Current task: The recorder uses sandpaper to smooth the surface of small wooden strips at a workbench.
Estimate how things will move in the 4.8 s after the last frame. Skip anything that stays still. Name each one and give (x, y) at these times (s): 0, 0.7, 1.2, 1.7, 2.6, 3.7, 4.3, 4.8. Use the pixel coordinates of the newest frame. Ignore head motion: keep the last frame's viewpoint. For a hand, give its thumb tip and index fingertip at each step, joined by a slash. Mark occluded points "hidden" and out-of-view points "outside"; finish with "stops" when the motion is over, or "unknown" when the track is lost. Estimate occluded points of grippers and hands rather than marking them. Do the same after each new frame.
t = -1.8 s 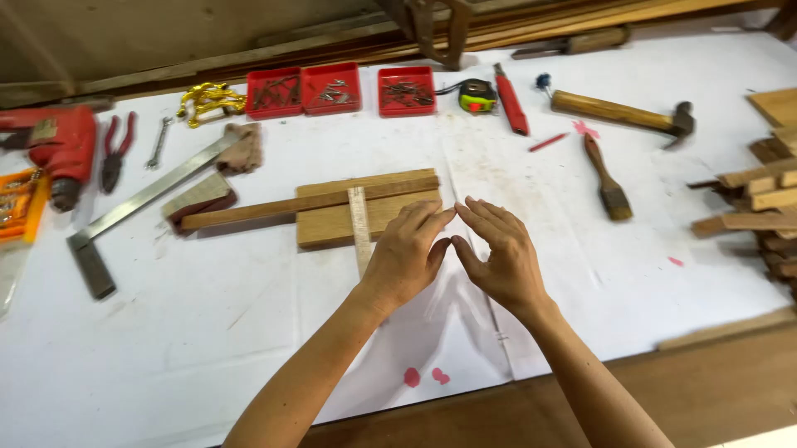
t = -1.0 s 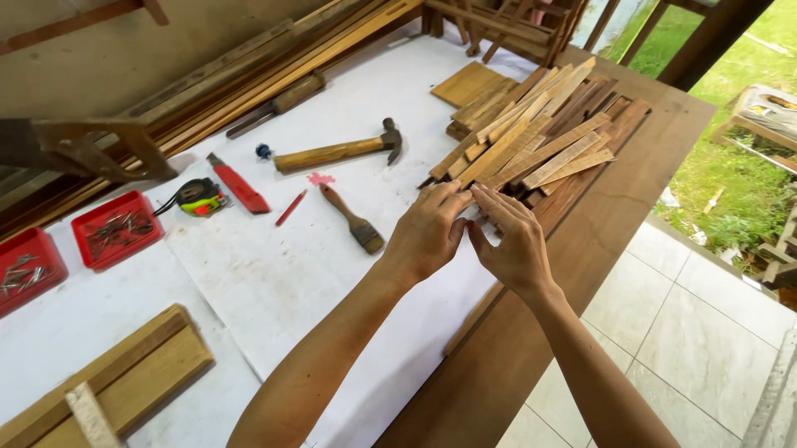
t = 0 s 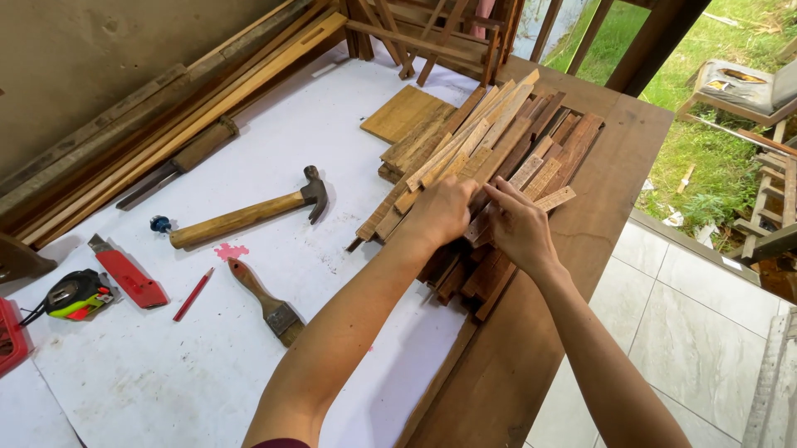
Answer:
thin light-brown wooden strip: hidden hidden (476, 136) (474, 136) (453, 154) (425, 176) (321, 252) (213, 349)
bunch of pale wooden slats: (476, 134) (474, 135) (469, 129) (456, 147) (481, 139) stops
left hand: (463, 200)/(473, 188) (457, 192)/(459, 177) (437, 196)/(432, 178) (448, 197)/(438, 180) (434, 201)/(431, 175) (353, 246)/(351, 222) (256, 331)/(256, 297) (152, 430)/(159, 391)
right hand: (494, 211)/(486, 184) (498, 212)/(494, 207) (468, 189)/(460, 168) (474, 186)/(467, 176) (457, 185)/(446, 158) (392, 217)/(380, 196) (309, 288)/(264, 284) (210, 372)/(147, 387)

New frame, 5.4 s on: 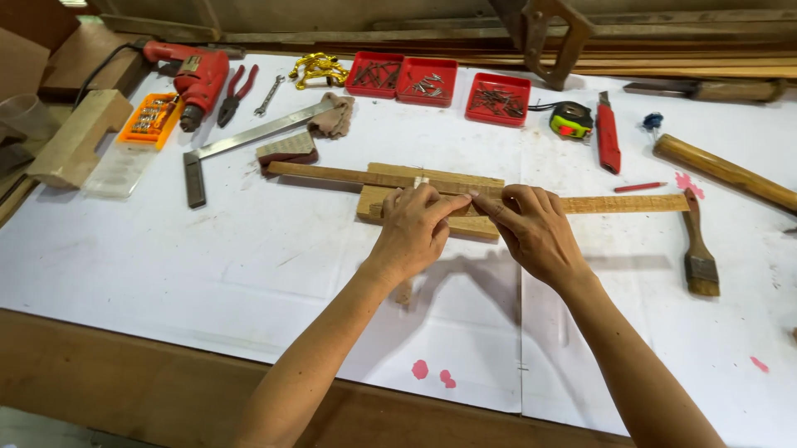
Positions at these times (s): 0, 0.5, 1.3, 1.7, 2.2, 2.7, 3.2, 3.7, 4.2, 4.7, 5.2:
thin light-brown wooden strip: (533, 205) (436, 183) (345, 129) (340, 118) (351, 116) (376, 154) (379, 172) (374, 178) (379, 184) (375, 186) (384, 188)
folded maroon sandpaper: (288, 152) (288, 152) (285, 133) (295, 136) (273, 97) (302, 163) (298, 167) (308, 176) (280, 178) (295, 185) (297, 186)
left hand: (445, 224)/(466, 201) (359, 208)/(375, 184) (277, 129)/(282, 124) (282, 139)/(288, 128) (261, 99)/(261, 86) (327, 189)/(314, 165) (323, 181)/(304, 163) (327, 193)/(305, 169) (299, 190)/(279, 174) (313, 197)/(296, 179) (316, 196)/(299, 183)
right hand: (497, 220)/(477, 193) (406, 200)/(379, 174) (311, 152)/(292, 133) (303, 145)/(286, 127) (310, 139)/(292, 123) (345, 169)/(336, 146) (339, 184)/(334, 163) (336, 186)/(329, 166) (336, 191)/(331, 172) (337, 197)/(324, 177) (342, 196)/(332, 178)

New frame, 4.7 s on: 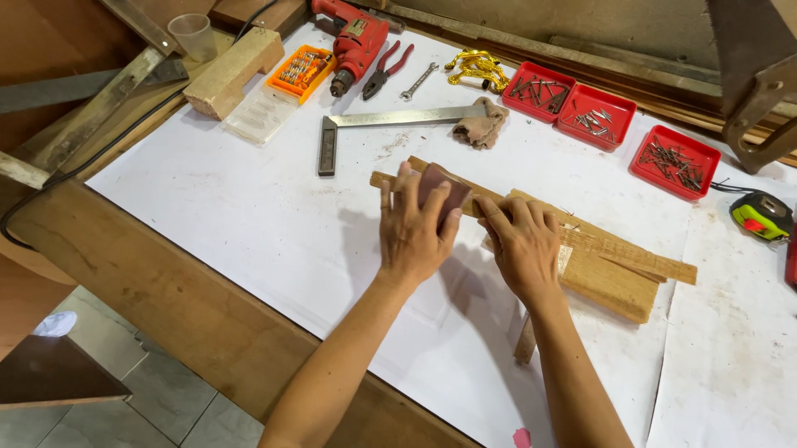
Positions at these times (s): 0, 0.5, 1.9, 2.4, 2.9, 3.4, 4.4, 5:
thin light-brown wooden strip: (532, 225) (542, 231) (619, 259) (603, 256) (643, 273) (644, 279) (683, 289) (652, 280)
folded maroon sandpaper: (441, 193) (441, 194) (533, 220) (568, 240) (566, 237) (602, 261) (635, 267) (641, 292)
left hand: (457, 212)/(444, 187) (459, 211)/(445, 192) (542, 245)/(537, 215) (577, 265)/(576, 239) (571, 263)/(575, 238) (605, 286)/(611, 262) (647, 299)/(638, 264) (611, 287)/(624, 244)
right hand: (483, 221)/(479, 198) (491, 223)/(488, 202) (570, 246)/(582, 228) (589, 260)/(601, 241) (622, 274)/(637, 257) (626, 283)/(638, 263) (658, 309)/(672, 259) (673, 299)/(670, 268)

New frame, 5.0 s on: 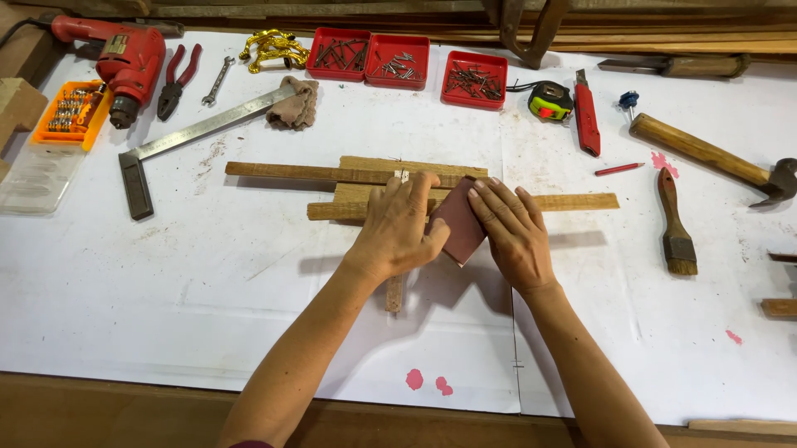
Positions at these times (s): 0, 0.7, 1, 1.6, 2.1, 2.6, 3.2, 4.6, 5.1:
thin light-brown wooden strip: (463, 207) (467, 204) (465, 204) (495, 206) (550, 214) (567, 217) (618, 230) (621, 232) (640, 238)
folded maroon sandpaper: (462, 220) (478, 219) (498, 216) (533, 222) (556, 231) (614, 244) (618, 253) (648, 258) (678, 269)
left hand: (436, 226)/(432, 184) (425, 213)/(433, 199) (436, 215)/(445, 201) (471, 217)/(484, 195) (519, 221)/(537, 203) (538, 224)/(558, 207) (582, 222)/(586, 218) (604, 231)/(630, 221) (613, 235)/(650, 229)
right hand: (488, 215)/(472, 191) (488, 217)/(472, 187) (494, 217)/(486, 188) (519, 225)/(526, 193) (547, 232)/(550, 201) (597, 244)/(611, 212) (624, 246)/(624, 214) (641, 255)/(653, 221) (667, 265)/(688, 231)

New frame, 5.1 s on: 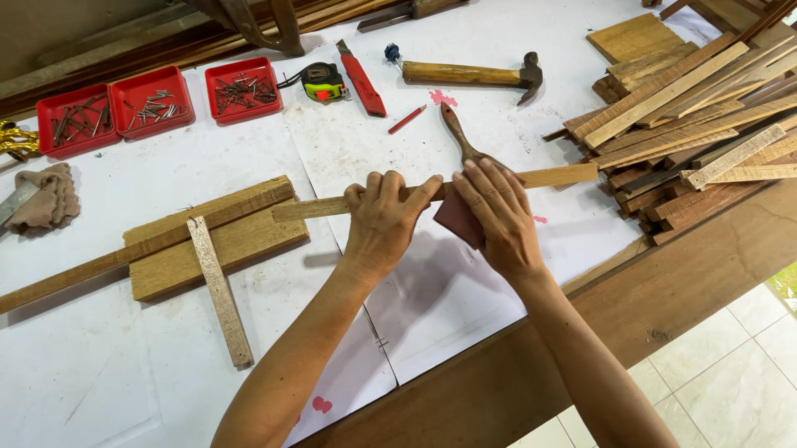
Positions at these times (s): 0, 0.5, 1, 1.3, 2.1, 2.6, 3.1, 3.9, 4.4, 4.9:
thin light-brown wooden strip: (436, 192) (439, 193) (431, 198) (434, 197) (464, 193) (470, 191) (463, 189) (403, 192) (400, 198) (376, 206)
folded maroon sandpaper: (470, 207) (486, 204) (484, 210) (516, 205) (542, 208) (562, 208) (585, 211) (528, 199) (477, 209) (486, 211)
left hand: (417, 199)/(439, 180) (437, 204)/(447, 180) (439, 200)/(461, 182) (458, 201)/(471, 182) (506, 203)/(520, 179) (509, 195)/(526, 181) (506, 190)/(522, 177) (448, 188)/(460, 187) (442, 194)/(449, 200) (421, 202)/(426, 205)
right hand: (464, 206)/(458, 173) (482, 199)/(469, 175) (473, 207)/(472, 176) (501, 206)/(507, 173) (526, 204)/(536, 173) (542, 208)/(555, 178) (565, 205)/(582, 174) (515, 196)/(523, 167) (464, 205)/(466, 176) (472, 207)/(473, 178)

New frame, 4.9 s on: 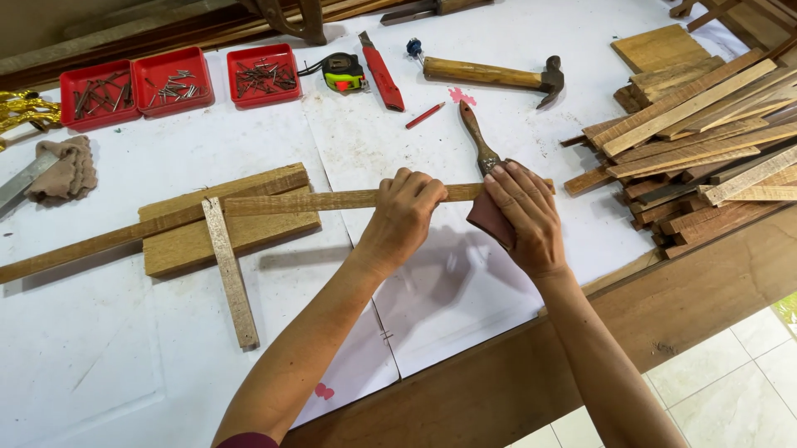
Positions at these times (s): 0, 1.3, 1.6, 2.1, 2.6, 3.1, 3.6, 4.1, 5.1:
thin light-brown wooden strip: (390, 197) (384, 197) (381, 197) (381, 188) (381, 180) (376, 186) (349, 191) (354, 191) (377, 192)
folded maroon sandpaper: (499, 209) (446, 212) (447, 203) (451, 194) (427, 181) (390, 177) (394, 190) (376, 190) (373, 195)
left hand: (435, 196)/(439, 199) (416, 195)/(424, 196) (418, 204)/(431, 198) (463, 232)/(424, 195) (438, 212)/(422, 172) (404, 201)/(384, 172) (412, 204)/(404, 178) (391, 205)/(387, 177) (383, 194)/(374, 192)
right hand: (485, 204)/(489, 176) (431, 208)/(434, 179) (432, 208)/(472, 159) (465, 201)/(500, 132) (448, 196)/(459, 174) (436, 201)/(446, 179) (423, 202)/(432, 178) (428, 205)/(436, 174) (418, 195)/(415, 182)

